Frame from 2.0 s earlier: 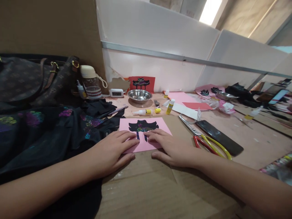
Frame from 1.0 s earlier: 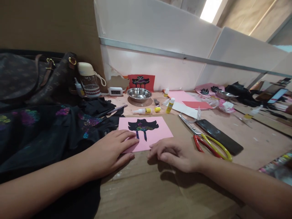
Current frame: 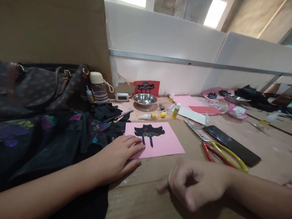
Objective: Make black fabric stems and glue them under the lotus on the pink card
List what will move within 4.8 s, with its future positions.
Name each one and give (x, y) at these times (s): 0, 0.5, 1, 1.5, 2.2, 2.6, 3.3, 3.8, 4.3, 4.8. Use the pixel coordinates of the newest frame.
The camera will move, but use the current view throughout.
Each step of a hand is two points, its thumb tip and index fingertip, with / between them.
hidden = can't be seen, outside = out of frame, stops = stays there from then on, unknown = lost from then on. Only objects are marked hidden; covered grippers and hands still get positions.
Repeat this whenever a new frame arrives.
large black sequined fabric: (52, 145) (52, 145) (52, 145) (33, 167) hidden hidden outside hidden hidden hidden
left hand: (140, 160)/(145, 148) (143, 164)/(147, 149) (104, 115)/(105, 115) (95, 120)/(96, 120) (77, 83)/(83, 84) (69, 77)/(75, 77) (59, 78)/(69, 80) (92, 101)/(101, 101) (110, 118)/(110, 121) (109, 114)/(110, 116)
right hand: (191, 212)/(203, 210) (166, 149)/(162, 152) (163, 149)/(157, 142) (167, 140)/(165, 140) (165, 139)/(162, 135) (142, 147)/(139, 148) (101, 134)/(100, 132) (104, 122)/(106, 128) (113, 121)/(114, 128) (120, 120)/(122, 125)

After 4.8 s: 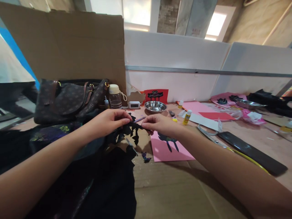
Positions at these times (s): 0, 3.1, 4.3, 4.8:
large black sequined fabric: (80, 161) (81, 170) (74, 158) (80, 157)
left hand: (133, 120)/(131, 122) (133, 135)/(133, 134) (89, 104)/(90, 102) (110, 120)/(113, 119)

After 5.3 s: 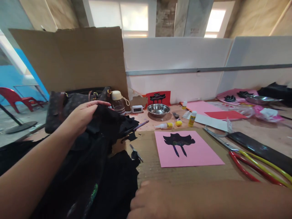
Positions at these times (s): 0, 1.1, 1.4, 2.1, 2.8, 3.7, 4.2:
large black sequined fabric: (84, 161) (83, 167) (83, 167) (83, 168) (85, 165) (87, 167) (81, 169)
black fabric piece: hidden hidden hidden hidden hidden (112, 112) (122, 121)
left hand: (106, 106)/(110, 105) (119, 139)/(130, 133) (117, 134)/(124, 131) (118, 120)/(121, 115) (106, 123)/(111, 126) (108, 106)/(109, 109) (120, 110)/(122, 110)
right hand: outside outside outside outside outside outside (144, 137)/(144, 145)

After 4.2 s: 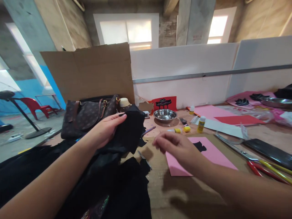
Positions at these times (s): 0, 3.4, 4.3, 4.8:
large black sequined fabric: (96, 173) (90, 142) stops
black fabric piece: (130, 128) (147, 133) (147, 140) (143, 138)
small black fabric scrap: hidden hidden (160, 130) (165, 118)
left hand: (129, 117)/(130, 117) (149, 118)/(158, 120) (152, 125)/(158, 129) (150, 123)/(149, 126)
right hand: (153, 143)/(152, 152) (157, 141)/(155, 128) (159, 132)/(157, 124) (171, 113)/(172, 113)

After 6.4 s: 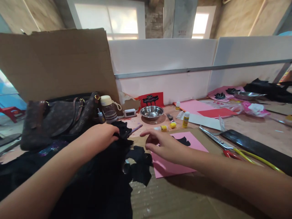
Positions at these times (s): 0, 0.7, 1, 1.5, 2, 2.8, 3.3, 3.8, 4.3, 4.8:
black fabric piece: hidden hidden hidden hidden hidden hidden hidden (117, 143) (133, 158) (135, 175)
small black fabric scrap: (139, 159) (139, 159) (139, 158) (139, 155) (141, 152) (138, 152) (132, 156) stops
left hand: (117, 138)/(119, 137) (125, 161)/(135, 157) (125, 166)/(131, 167) (136, 145)/(140, 148) (141, 144)/(137, 149) (137, 144)/(139, 154) (120, 143)/(125, 137) (121, 133)/(122, 132) (134, 142)/(132, 142) (121, 145)/(127, 140)
right hand: (146, 145)/(139, 139) (145, 144)/(144, 147) (143, 152)/(141, 152) (138, 153)/(137, 144) (143, 145)/(137, 138) (140, 146)/(141, 146) (131, 210)/(124, 175) (137, 166)/(133, 156) (140, 153)/(138, 155) (144, 170)/(135, 178)

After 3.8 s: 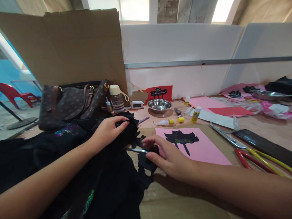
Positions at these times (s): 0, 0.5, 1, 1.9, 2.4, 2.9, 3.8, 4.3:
black fabric piece: (125, 131) (142, 146) (144, 161) (146, 150) (144, 156) (148, 150) (161, 155) (209, 205)
left hand: (130, 122)/(130, 121) (145, 130)/(141, 131) (129, 133)/(136, 129) (144, 143)/(150, 130) (141, 139)/(148, 131) (152, 142)/(154, 133) (154, 136)/(157, 142) (149, 163)/(154, 153)
right hand: (146, 154)/(142, 144) (148, 142)/(147, 144) (153, 157)/(144, 164) (152, 157)/(146, 149) (149, 139)/(151, 142) (154, 132)/(147, 138) (160, 134)/(160, 140) (197, 194)/(192, 198)

